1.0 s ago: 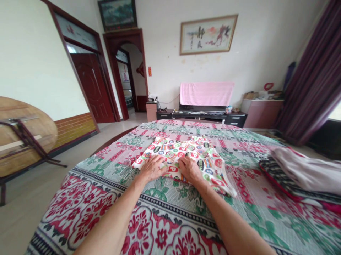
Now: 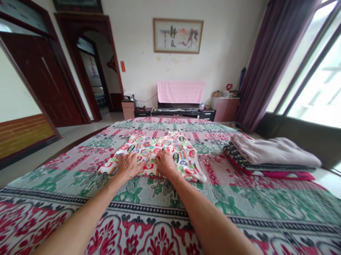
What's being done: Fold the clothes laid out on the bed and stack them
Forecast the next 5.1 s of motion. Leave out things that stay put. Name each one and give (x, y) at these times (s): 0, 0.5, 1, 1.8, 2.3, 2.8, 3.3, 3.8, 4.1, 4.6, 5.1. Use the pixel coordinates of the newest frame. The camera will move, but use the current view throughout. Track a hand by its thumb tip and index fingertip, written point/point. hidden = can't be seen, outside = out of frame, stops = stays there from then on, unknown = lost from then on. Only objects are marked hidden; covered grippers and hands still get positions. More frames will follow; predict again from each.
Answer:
left hand: (144, 161)/(139, 159) (145, 161)/(138, 158) (144, 161)/(139, 159) (178, 187)/(184, 179) (178, 188)/(184, 179) (164, 148)/(162, 152) (165, 147)/(163, 149) (162, 147)/(161, 147) (143, 154)/(143, 157) (119, 176)/(128, 170) unknown
right hand: (158, 157)/(156, 160) (166, 157)/(161, 154) (189, 151)/(185, 149) (190, 158)/(189, 160) (189, 153)/(187, 152) (188, 154)/(188, 154) (188, 155)/(185, 155) (188, 155)/(184, 156) (188, 155)/(185, 155) (187, 181)/(183, 178) (192, 176)/(185, 179)

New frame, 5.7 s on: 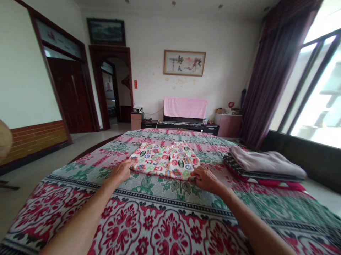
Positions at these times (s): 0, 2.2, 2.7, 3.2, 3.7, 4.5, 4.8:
white cartoon-print child's shirt: (164, 160) (165, 176) (164, 178) (168, 180) (166, 180) (163, 181) (163, 182)
left hand: (128, 169)/(136, 166) (129, 177)/(122, 177) (140, 154)/(140, 151) (145, 152)/(145, 147) (143, 150)/(145, 150) (140, 153)/(141, 153) (139, 153)/(141, 154)
right hand: (197, 179)/(192, 178) (200, 187)/(205, 196) (194, 152)/(196, 152) (186, 145)/(189, 145) (187, 144)/(189, 144) (193, 152)/(192, 153) (193, 160)/(190, 162)

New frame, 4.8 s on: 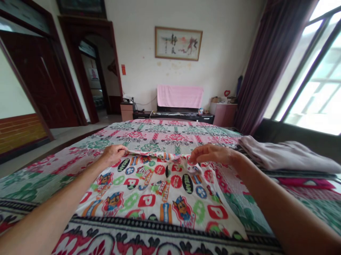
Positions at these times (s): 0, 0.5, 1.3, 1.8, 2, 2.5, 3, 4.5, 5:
left hand: (124, 151)/(126, 151) (124, 151)/(126, 151) (120, 154)/(123, 154) (117, 153)/(110, 160) (119, 158)/(110, 164) (116, 158)/(111, 161) (117, 157)/(113, 161) (136, 161)/(134, 164) (148, 166)/(152, 166)
right hand: (196, 159)/(191, 160) (178, 170)/(173, 167) (184, 167)/(180, 170) (175, 159)/(173, 162) (172, 167)/(168, 169) (175, 169)/(169, 171) (178, 170)/(170, 171) (165, 171)/(163, 173) (203, 158)/(196, 155)

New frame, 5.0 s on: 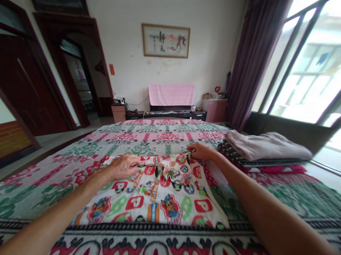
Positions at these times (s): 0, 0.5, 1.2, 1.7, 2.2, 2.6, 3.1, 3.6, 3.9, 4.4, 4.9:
left hand: (138, 168)/(142, 168) (186, 185)/(182, 182) (165, 169)/(170, 168) (150, 164)/(153, 163) (168, 175)/(175, 178) (169, 186)/(177, 190) (171, 193)/(177, 195) (148, 167)/(152, 168) (147, 159)/(148, 161) (146, 162)/(147, 164) (150, 164)/(156, 165)
right hand: (193, 155)/(186, 152) (192, 159)/(192, 161) (191, 155)/(191, 159) (188, 156)/(186, 159) (191, 157)/(190, 161) stops

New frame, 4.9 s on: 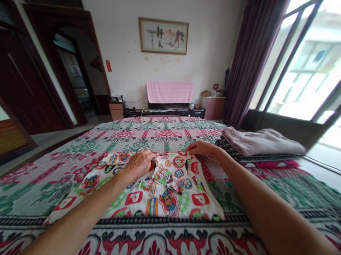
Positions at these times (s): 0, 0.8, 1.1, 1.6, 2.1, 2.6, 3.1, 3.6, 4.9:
left hand: (149, 160)/(154, 161) (158, 172)/(169, 170) (168, 187)/(171, 183) (167, 183)/(171, 183) (160, 155)/(160, 158) (150, 153)/(151, 148) (154, 178)/(147, 185) (150, 182)/(148, 182) (140, 192)/(131, 195)
right hand: (190, 154)/(187, 155) (193, 157)/(189, 157) (194, 158)/(189, 158) (191, 156)/(188, 157) (190, 156)/(186, 157) (187, 153)/(189, 156) (197, 165)/(200, 169) (199, 190)/(211, 196) (200, 193)/(213, 196)

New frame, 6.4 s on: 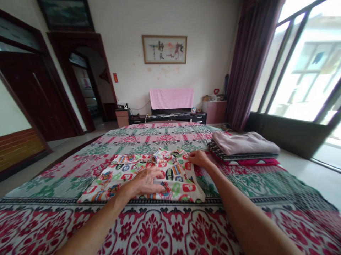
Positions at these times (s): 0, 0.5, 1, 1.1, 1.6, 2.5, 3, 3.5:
left hand: (163, 187)/(162, 180) (158, 150)/(156, 151) (163, 146)/(161, 147) (164, 148)/(162, 148) (162, 162)/(163, 162) (163, 179)/(166, 181) stops

